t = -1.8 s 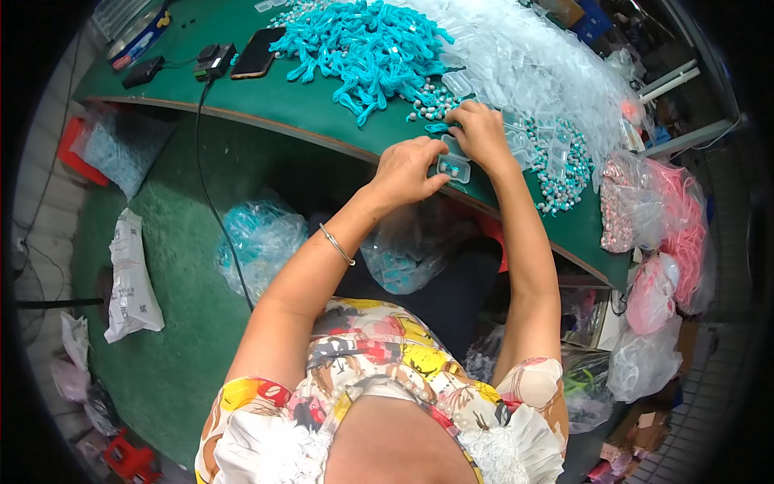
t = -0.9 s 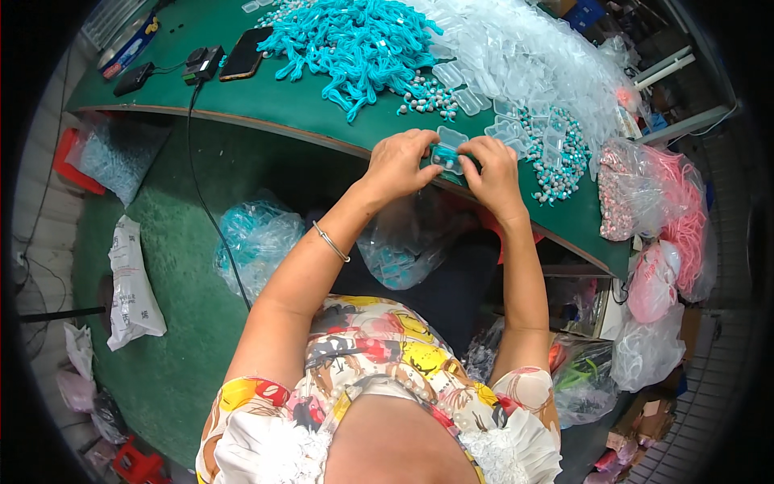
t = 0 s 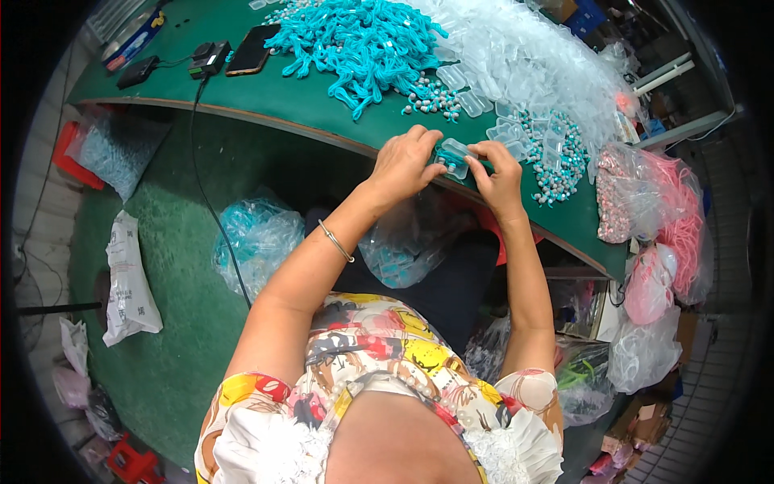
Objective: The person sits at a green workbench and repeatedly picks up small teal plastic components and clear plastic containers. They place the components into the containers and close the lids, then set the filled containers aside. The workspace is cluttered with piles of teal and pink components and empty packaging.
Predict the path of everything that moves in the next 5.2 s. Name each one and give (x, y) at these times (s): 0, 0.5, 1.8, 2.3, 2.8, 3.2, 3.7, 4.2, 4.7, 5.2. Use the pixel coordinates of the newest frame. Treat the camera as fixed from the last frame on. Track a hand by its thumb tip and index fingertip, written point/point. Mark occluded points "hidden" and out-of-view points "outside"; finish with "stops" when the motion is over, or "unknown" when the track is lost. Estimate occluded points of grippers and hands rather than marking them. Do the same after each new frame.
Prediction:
clear hinged plastic case: (453, 159) (452, 158) (451, 164) (447, 184) (455, 214) (448, 209) hidden hidden hidden hidden
clear hinged plastic case: (509, 143) (509, 143) (509, 143) (509, 143) (509, 143) (509, 143) (508, 141) (472, 153) (464, 156) (457, 148)
coiled teal cord: (451, 159) (450, 158) (451, 163) (447, 184) (455, 214) (451, 210) hidden hidden hidden hidden
left hand: (441, 167)/(438, 138) (441, 169)/(435, 154) (430, 179)/(442, 149) (437, 190)/(438, 172) (446, 222)/(445, 202) (439, 214)/(435, 202) (424, 224)/(428, 214) (362, 127)/(361, 113) stops
right hand: (468, 157)/(473, 147) (468, 157)/(469, 149) (456, 179)/(460, 167) (449, 191)/(455, 175) (459, 222)/(465, 203) (462, 202)/(461, 194) (519, 148)/(524, 134) (489, 150)/(496, 137) (486, 175)/(485, 162) (456, 170)/(457, 164)

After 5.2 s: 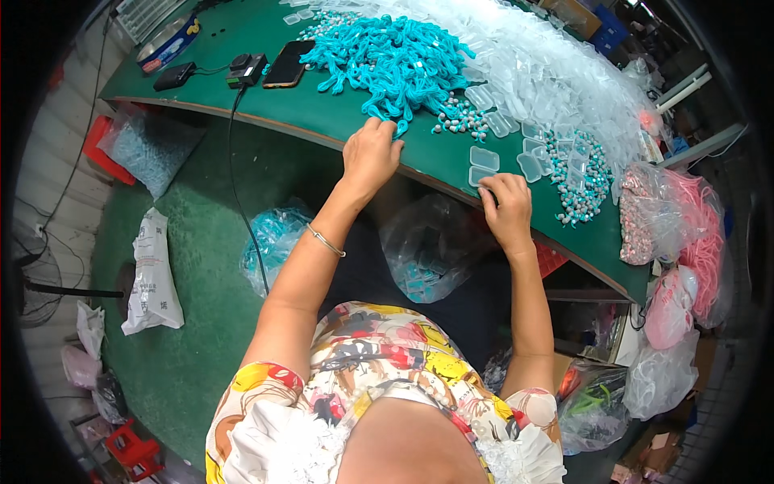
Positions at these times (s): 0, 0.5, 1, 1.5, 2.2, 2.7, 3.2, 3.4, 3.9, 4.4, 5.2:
clear hinged plastic case: (484, 167) (482, 169) (482, 169) (482, 169) (483, 170) (481, 170) (479, 169) (478, 168) (481, 170) (481, 171) (480, 185)
coiled teal cord: (402, 127) (402, 129) (403, 130) (403, 132) (403, 132) (416, 130) (477, 169) (476, 172) (481, 175) (479, 175) (480, 186)
left hand: (397, 139)/(393, 132) (434, 128)/(440, 123) (422, 137)/(420, 133) (456, 154)/(460, 147) (473, 187)/(473, 160) (471, 190)/(468, 173) (474, 190)/(467, 165) (473, 191)/(467, 166) (473, 189)/(468, 165) (472, 189)/(468, 159) (474, 185)/(469, 175)
right hand: (482, 189)/(484, 183) (510, 188)/(510, 179) (566, 222)/(569, 217) (506, 191)/(509, 189) (484, 148)/(483, 139) (425, 135)/(419, 124) (487, 177)/(489, 168) (488, 181)/(486, 170) (491, 165)/(490, 149) (493, 164)/(492, 149) (480, 191)/(483, 179)

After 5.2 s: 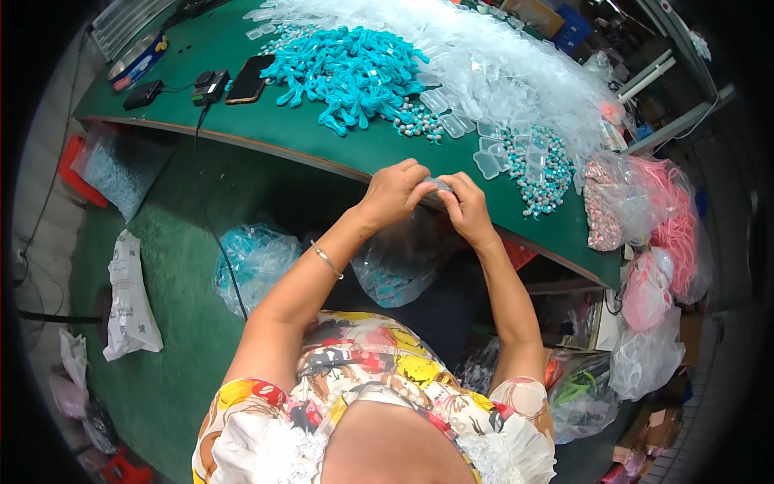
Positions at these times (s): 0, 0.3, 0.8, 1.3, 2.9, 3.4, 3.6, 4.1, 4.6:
clear hinged plastic case: (438, 185) (450, 207) hidden hidden hidden hidden hidden hidden hidden
clear hinged plastic case: (491, 161) (491, 161) (483, 166) (449, 174) (447, 159) (426, 166) (425, 166) (427, 159) (426, 159)
coiled teal cord: (438, 186) (450, 208) hidden hidden hidden hidden hidden hidden hidden
coiled teal cord: hidden hidden hidden hidden hidden hidden (406, 115) (439, 161) (429, 165)
left hand: (432, 186)/(427, 176) (442, 202)/(434, 201) (436, 238)/(434, 229) (402, 130)/(401, 124) (442, 182)/(437, 169) (420, 184)/(418, 166) (422, 183)/(422, 157) stops
right hand: (439, 191)/(441, 180) (468, 182)/(464, 182) (489, 166)/(490, 151) (462, 162)/(465, 160) (454, 175)/(457, 174) (408, 120)/(408, 113) (413, 118)/(411, 110) (452, 168)/(452, 159) (447, 156)/(443, 147)

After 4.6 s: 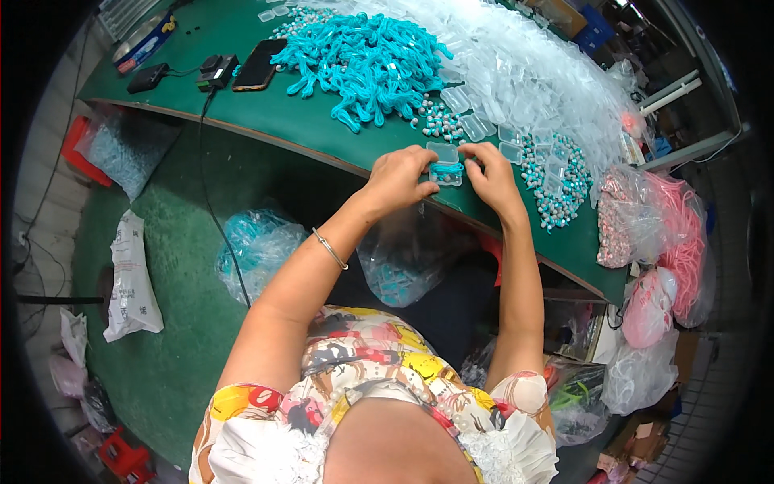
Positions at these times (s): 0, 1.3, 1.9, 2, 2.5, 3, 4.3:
clear hinged plastic case: (444, 165) (446, 176) (445, 182) (441, 181) (434, 186) (440, 181) hidden
clear hinged plastic case: (509, 144) (509, 144) (509, 144) (509, 144) (509, 144) (509, 144) (481, 166)
coiled teal cord: (445, 168) (446, 176) (445, 182) (441, 181) (434, 186) (440, 181) hidden
left hand: (434, 188)/(434, 160) (436, 179)/(436, 165) (436, 183)/(434, 172) (433, 184)/(433, 171) (422, 195)/(431, 175) (428, 190)/(427, 181) (452, 146)/(453, 143)
right hand: (465, 160)/(461, 150) (450, 186)/(455, 170) (445, 190)/(451, 170) (443, 191)/(448, 172) (438, 195)/(442, 178) (438, 187)/(443, 177) (475, 179)/(474, 174)

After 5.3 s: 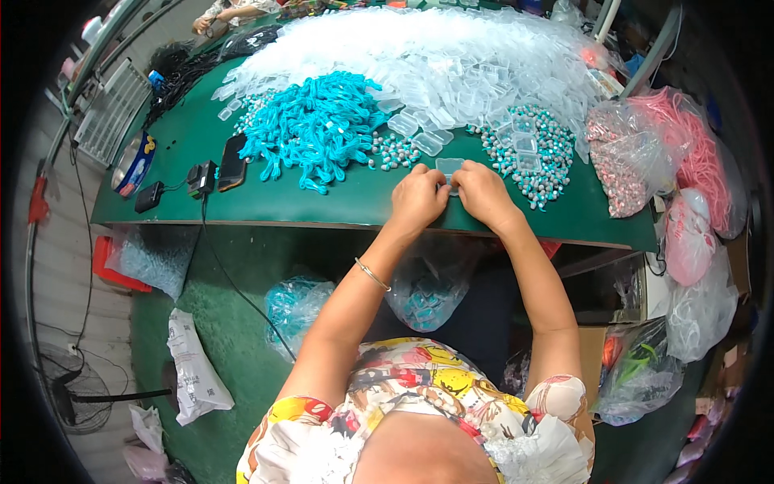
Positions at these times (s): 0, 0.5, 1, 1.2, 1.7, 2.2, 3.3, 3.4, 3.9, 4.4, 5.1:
clear hinged plastic case: (450, 174) (444, 198) (441, 188) (440, 185) (442, 185) (445, 197) hidden hidden hidden hidden hidden
clear hinged plastic case: (433, 140) (433, 140) (433, 140) (433, 140) (433, 140) (433, 140) (474, 159) (468, 170) (453, 179) (442, 187) (442, 190)
coiled teal cord: hidden hidden (406, 151) (444, 169) (445, 190) (446, 199) hidden hidden hidden hidden hidden
coiled teal cord: hidden hidden (355, 182) (355, 182) (355, 182) (355, 182) (355, 182) (359, 183) (394, 183) stops
left hand: (444, 186)/(440, 181) (436, 209)/(432, 195) (437, 210)/(433, 191) (438, 208)/(431, 185) (438, 207)/(432, 182) (440, 204)/(436, 178) (378, 197)/(371, 183) (366, 189)/(359, 177) (391, 191)/(387, 183) (378, 166)/(376, 157) (390, 170)/(389, 165)
right hand: (460, 184)/(457, 183) (409, 161)/(405, 154) (413, 155)/(411, 146) (453, 178)/(452, 169) (454, 176)/(451, 163) (454, 202)/(453, 188) (486, 145)/(484, 140) (483, 154)/(482, 150) (470, 194)/(472, 189) (431, 203)/(446, 207) (497, 148)/(495, 148)

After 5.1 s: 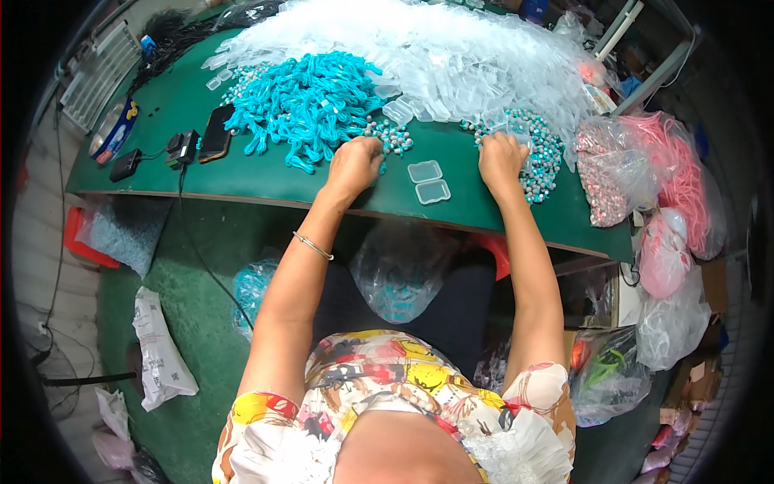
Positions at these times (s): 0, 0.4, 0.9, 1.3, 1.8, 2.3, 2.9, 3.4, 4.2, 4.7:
clear hinged plastic case: (428, 181) (428, 181) (432, 179) (434, 180) (434, 179) (434, 177) (433, 177) (440, 187) (438, 189) (441, 255)
coiled teal cord: (382, 168) (382, 168) (382, 168) (382, 168) (382, 173) (434, 164) (438, 182) (438, 187) (437, 189) (440, 255)
left hand: (379, 156)/(377, 152) (382, 152)/(385, 145) (428, 191)/(422, 182) (431, 204)/(427, 186) (428, 202)/(427, 193) (430, 202)/(426, 189) (429, 201)/(427, 179) (431, 200)/(428, 169) (426, 192)/(424, 184) (438, 259)/(436, 245)
right hand: (487, 147)/(485, 147) (469, 159)/(470, 154) (441, 191)/(442, 185) (449, 180)/(444, 175) (399, 170)/(388, 160) (447, 166)/(443, 156) (440, 164)/(435, 149) (451, 181)/(450, 168) (440, 195)/(439, 187) (441, 122)/(440, 102)

